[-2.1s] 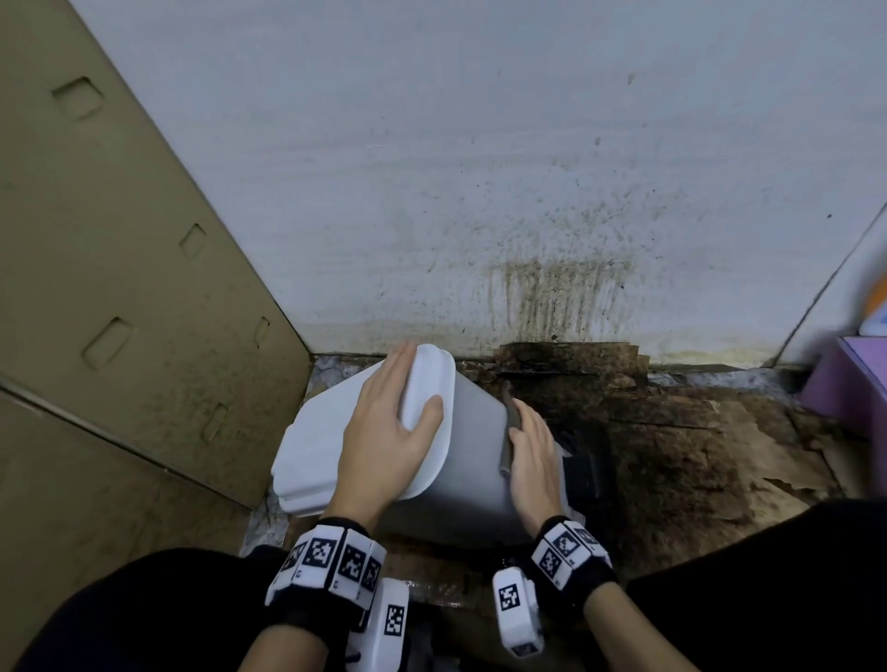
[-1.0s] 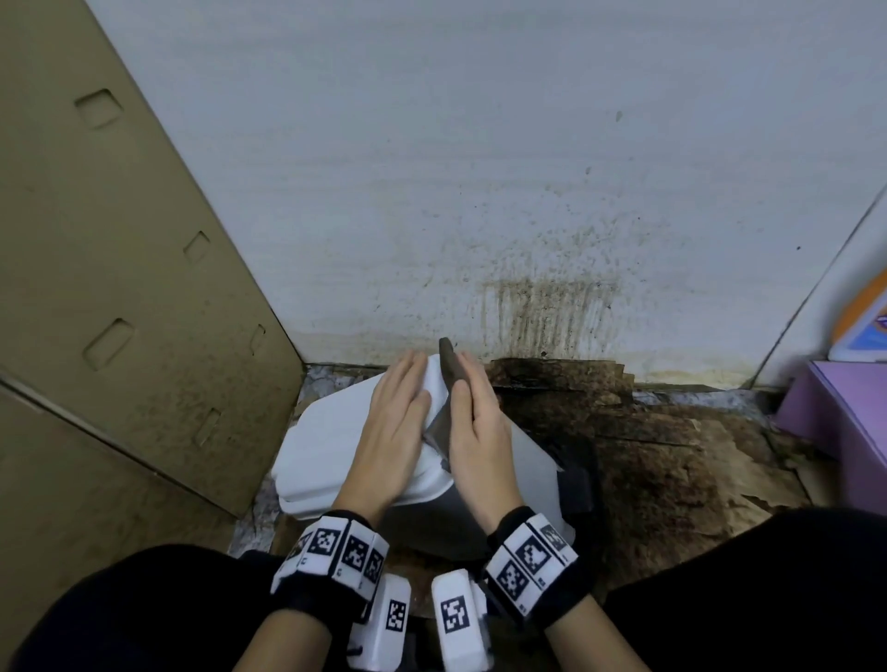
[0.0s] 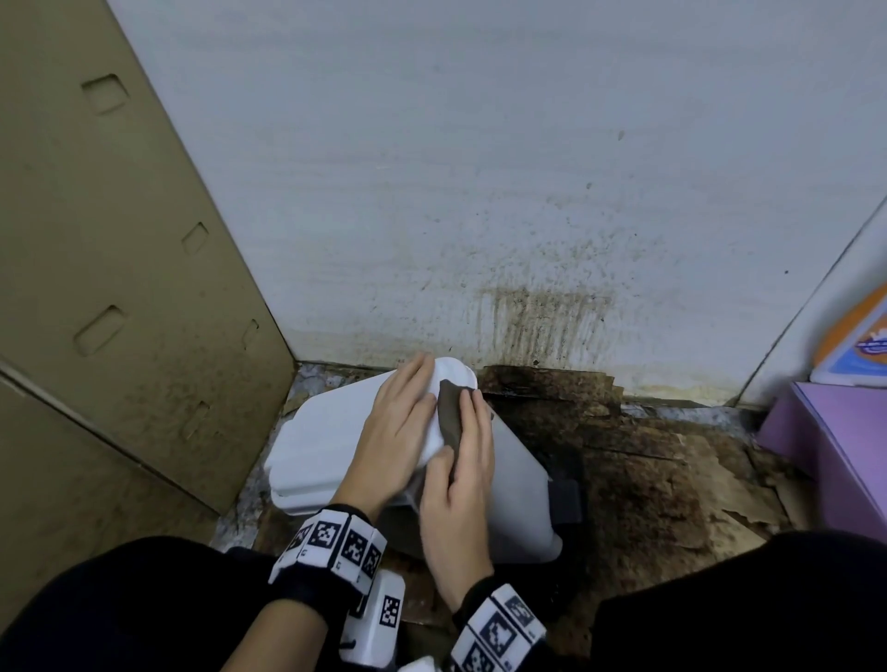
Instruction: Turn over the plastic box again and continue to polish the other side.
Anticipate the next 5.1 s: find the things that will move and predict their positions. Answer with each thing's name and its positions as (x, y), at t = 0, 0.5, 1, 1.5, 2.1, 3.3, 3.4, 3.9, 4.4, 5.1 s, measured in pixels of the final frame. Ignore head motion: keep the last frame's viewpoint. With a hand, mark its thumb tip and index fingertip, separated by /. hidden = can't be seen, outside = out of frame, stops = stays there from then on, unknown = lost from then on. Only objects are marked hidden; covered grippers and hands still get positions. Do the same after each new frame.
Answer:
grey plastic box with white lid: (412, 454) (403, 454) (415, 452) (408, 457) (416, 459) (510, 477) (510, 478) (513, 483) (504, 479) (508, 476)
dark brown sandpaper sheet: (449, 418) (450, 358) (464, 403) (452, 410) (496, 402) (638, 451) (639, 452) (647, 503) (637, 470) (642, 464)
left hand: (424, 392)/(431, 355) (432, 392)/(436, 352) (435, 391)/(441, 353) (421, 394)/(429, 357) (471, 397)/(472, 357) (439, 431)/(375, 446) (439, 434)/(378, 448) (440, 416)/(403, 416) (431, 412)/(380, 419) (469, 454)/(443, 440)
right hand: (448, 449)/(462, 392) (456, 366)/(448, 340) (466, 426)/(471, 380) (452, 437)/(462, 388) (504, 407)/(511, 365) (610, 447)/(640, 421) (610, 450)/(642, 422) (612, 484)/(661, 474) (615, 449)/(643, 436) (606, 446)/(618, 420)

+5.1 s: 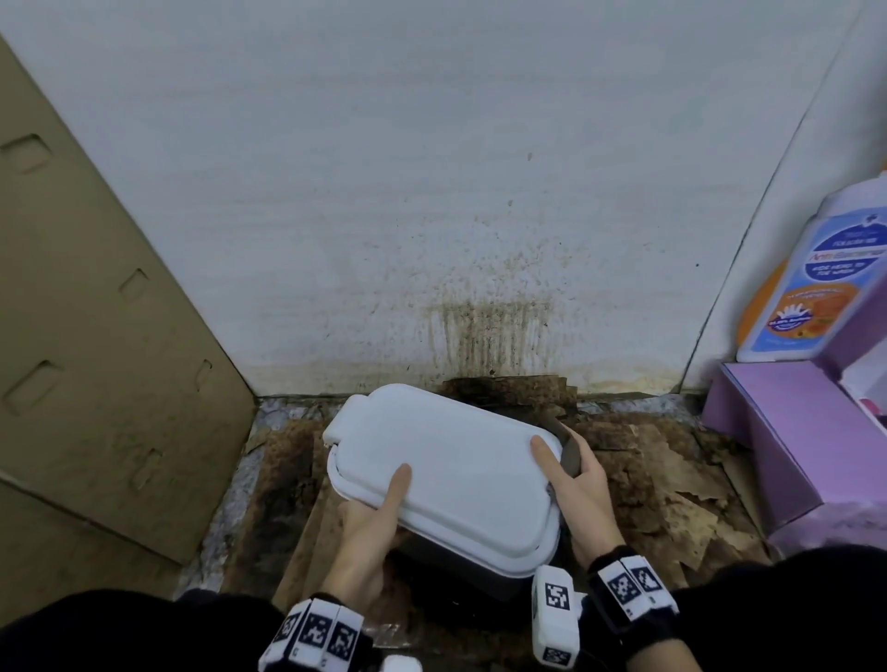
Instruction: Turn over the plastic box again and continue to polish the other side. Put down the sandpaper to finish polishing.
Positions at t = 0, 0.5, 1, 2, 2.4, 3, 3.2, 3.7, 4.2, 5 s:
dark brown sandpaper sheet: (570, 454) (557, 499) (533, 458) (528, 483) (534, 445) (452, 495) (445, 503) (444, 502) (447, 478) (623, 408)
left hand: (409, 466)/(390, 457) (402, 440)/(384, 451) (408, 467)/(402, 510) (415, 444)/(420, 445) (410, 454)/(384, 453) (372, 444)/(394, 450) (401, 459)/(400, 461) (418, 458)/(408, 469) (411, 436)/(413, 441) (564, 375)/(572, 379)
right hand: (535, 442)/(547, 416) (526, 478)/(562, 464) (504, 448)/(509, 434) (524, 470)/(526, 459) (540, 439)/(532, 422) (396, 504)/(377, 494) (433, 487)/(410, 480) (465, 488)/(468, 445) (464, 484)/(476, 462) (689, 392)/(728, 426)

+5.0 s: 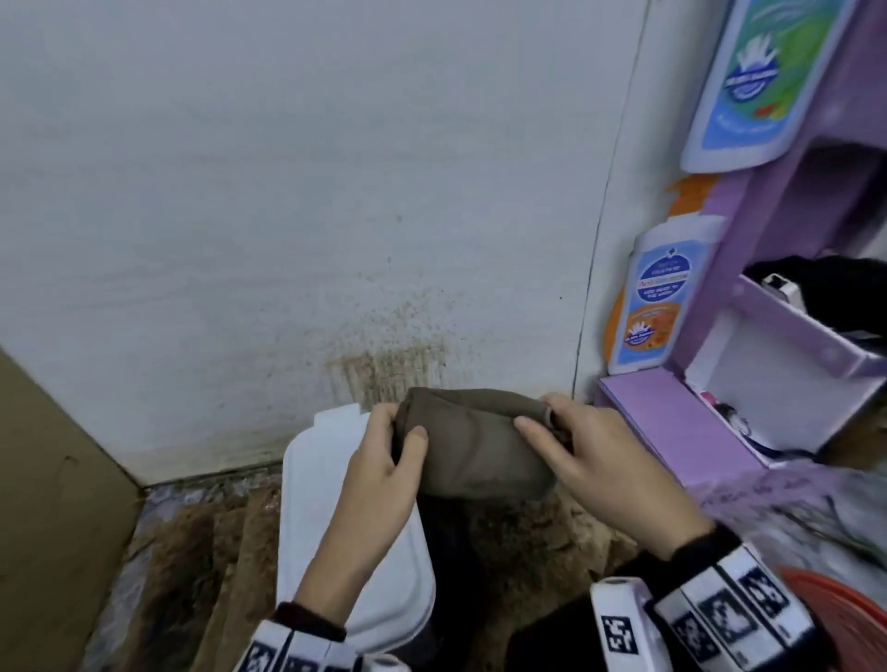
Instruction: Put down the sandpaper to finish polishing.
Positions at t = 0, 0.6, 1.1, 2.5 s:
dark brown sandpaper sheet: (474, 443) (859, 477) (845, 667) outside
left hand: (422, 422)/(431, 423) (800, 425)/(792, 423) (826, 610)/(809, 601) (744, 641)/(750, 615)
right hand: (522, 421)/(555, 444) outside outside outside

